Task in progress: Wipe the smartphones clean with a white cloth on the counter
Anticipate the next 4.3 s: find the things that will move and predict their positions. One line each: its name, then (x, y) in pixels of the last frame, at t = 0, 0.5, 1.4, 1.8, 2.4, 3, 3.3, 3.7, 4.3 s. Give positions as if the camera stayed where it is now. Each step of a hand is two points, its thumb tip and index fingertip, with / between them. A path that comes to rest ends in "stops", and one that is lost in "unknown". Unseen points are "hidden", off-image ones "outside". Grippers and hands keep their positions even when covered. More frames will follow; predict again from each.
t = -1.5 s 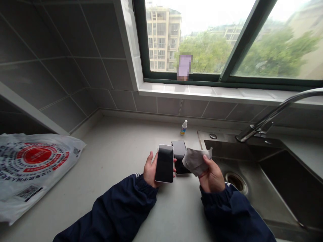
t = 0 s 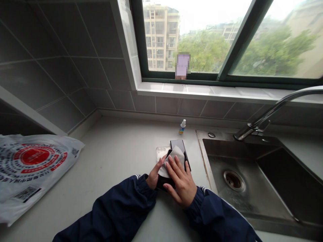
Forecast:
white-edged smartphone: (168, 170) (166, 168) (168, 170) (168, 170) (167, 169) (169, 170) (169, 170) (167, 170) (162, 164)
left hand: (163, 157)/(173, 153) (160, 154)/(169, 152) (164, 156)/(173, 154) (164, 156)/(173, 153) (162, 155)/(173, 153) (163, 157)/(173, 155) (162, 157)/(174, 156) (159, 157)/(170, 154) (153, 150)/(167, 148)
right hand: (166, 181)/(167, 162) (163, 189)/(162, 169) (168, 180)/(166, 163) (168, 180)/(166, 163) (166, 185)/(165, 165) (166, 185)/(164, 166) (167, 183)/(165, 165) (164, 186)/(163, 167) (169, 181)/(164, 169)

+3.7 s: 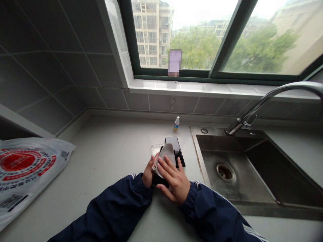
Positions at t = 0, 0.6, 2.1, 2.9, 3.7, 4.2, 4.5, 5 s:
white-edged smartphone: (162, 167) (157, 162) (164, 172) (154, 159) (163, 169) (156, 161) (156, 161) (164, 171)
white cloth: (166, 159) (165, 162) (167, 163) (161, 165) (167, 161) (161, 165) (161, 164) (167, 163)
left hand: (154, 155)/(164, 152) (147, 149)/(162, 146) (158, 156)/(170, 152) (142, 148)/(158, 144) (154, 154)/(166, 150) (142, 149)/(160, 147) (143, 149)/(161, 146) (156, 157)/(169, 151)
right hand: (160, 184)/(157, 165) (164, 178)/(159, 167) (169, 172)/(167, 155) (160, 184)/(155, 174) (163, 177)/(163, 158) (160, 188)/(154, 178) (160, 188)/(155, 175) (165, 174)/(166, 155)

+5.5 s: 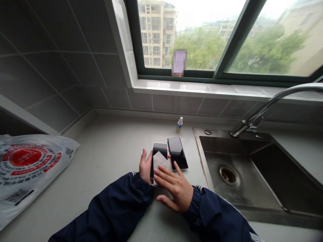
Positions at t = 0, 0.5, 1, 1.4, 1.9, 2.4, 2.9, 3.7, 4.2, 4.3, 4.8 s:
white-edged smartphone: (159, 161) (161, 166) (168, 174) (165, 169) (163, 167) (166, 173) (167, 172) (157, 157) (156, 155) (156, 154) (159, 154)
white cloth: (161, 166) (167, 162) (169, 165) (169, 164) (172, 164) (171, 164) (173, 160) (164, 163) (173, 168) (174, 168) (185, 165)
left hand: (146, 149)/(164, 149) (152, 151)/(167, 148) (162, 158)/(173, 152) (155, 156)/(170, 150) (150, 150)/(167, 148) (156, 154)/(171, 151) (155, 153)/(171, 153) (142, 147)/(158, 143) (144, 145)/(158, 144) (146, 144)/(157, 143) (151, 146)/(157, 143)
right hand: (158, 197)/(154, 176) (164, 181)/(160, 165) (166, 175)/(169, 155) (169, 173)/(170, 155) (175, 169)/(171, 157) (170, 172)/(170, 155) (176, 165)/(176, 151) (167, 180)/(158, 176) (178, 169)/(175, 162) (179, 167)/(176, 161) (187, 158)/(185, 156)

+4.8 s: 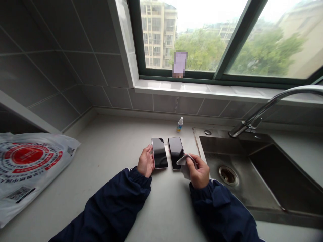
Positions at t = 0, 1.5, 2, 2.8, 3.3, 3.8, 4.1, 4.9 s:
black smartphone: (177, 152) (176, 153) (176, 153) (177, 153) (176, 153) (171, 155) (168, 156) (174, 168)
white cloth: (186, 164) (183, 168) (183, 167) (184, 166) (182, 169) (178, 172) (175, 175) (183, 167)
left hand: (152, 145)/(158, 142) (149, 146)/(151, 139) (153, 149)/(153, 139) (155, 150)/(154, 141) (154, 150)/(155, 142) (157, 152)/(156, 143) (158, 151)/(170, 150) (173, 171)/(178, 162)
right hand: (188, 157)/(186, 156) (183, 155)/(182, 150) (184, 156)/(183, 150) (184, 157)/(185, 153) (179, 159)/(182, 150) unknown

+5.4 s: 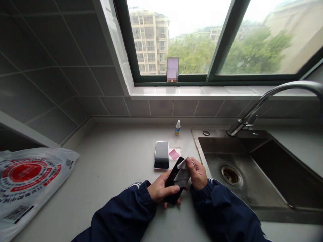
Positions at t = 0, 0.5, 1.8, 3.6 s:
black smartphone: (175, 181) (176, 174) (164, 165) (171, 178)
white cloth: (183, 172) (178, 178) (179, 172) (173, 179)
left hand: (180, 189)/(183, 174) (177, 178)/(179, 168) (161, 161)/(170, 159) (165, 174)/(173, 170)
right hand: (187, 160)/(185, 167) (179, 165)/(179, 158) (184, 165)/(183, 162) (171, 200)/(167, 180)

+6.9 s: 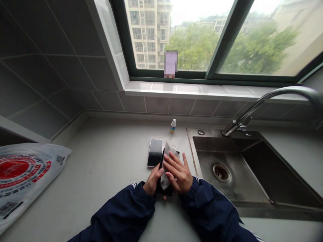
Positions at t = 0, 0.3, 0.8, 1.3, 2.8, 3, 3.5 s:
white cloth: (169, 165) (160, 166) (168, 163) (166, 164) (159, 171) (161, 168) (162, 168)
left hand: (163, 169)/(168, 159) (154, 163)/(165, 160) (160, 168)/(171, 163) (158, 164)/(169, 159) (154, 159)/(166, 163) stops
right hand: (169, 173)/(162, 162) (157, 188)/(153, 172) (168, 169)/(168, 153) (166, 174)/(163, 159) (157, 191)/(152, 178) (161, 182)/(155, 171) (161, 184)/(155, 174)

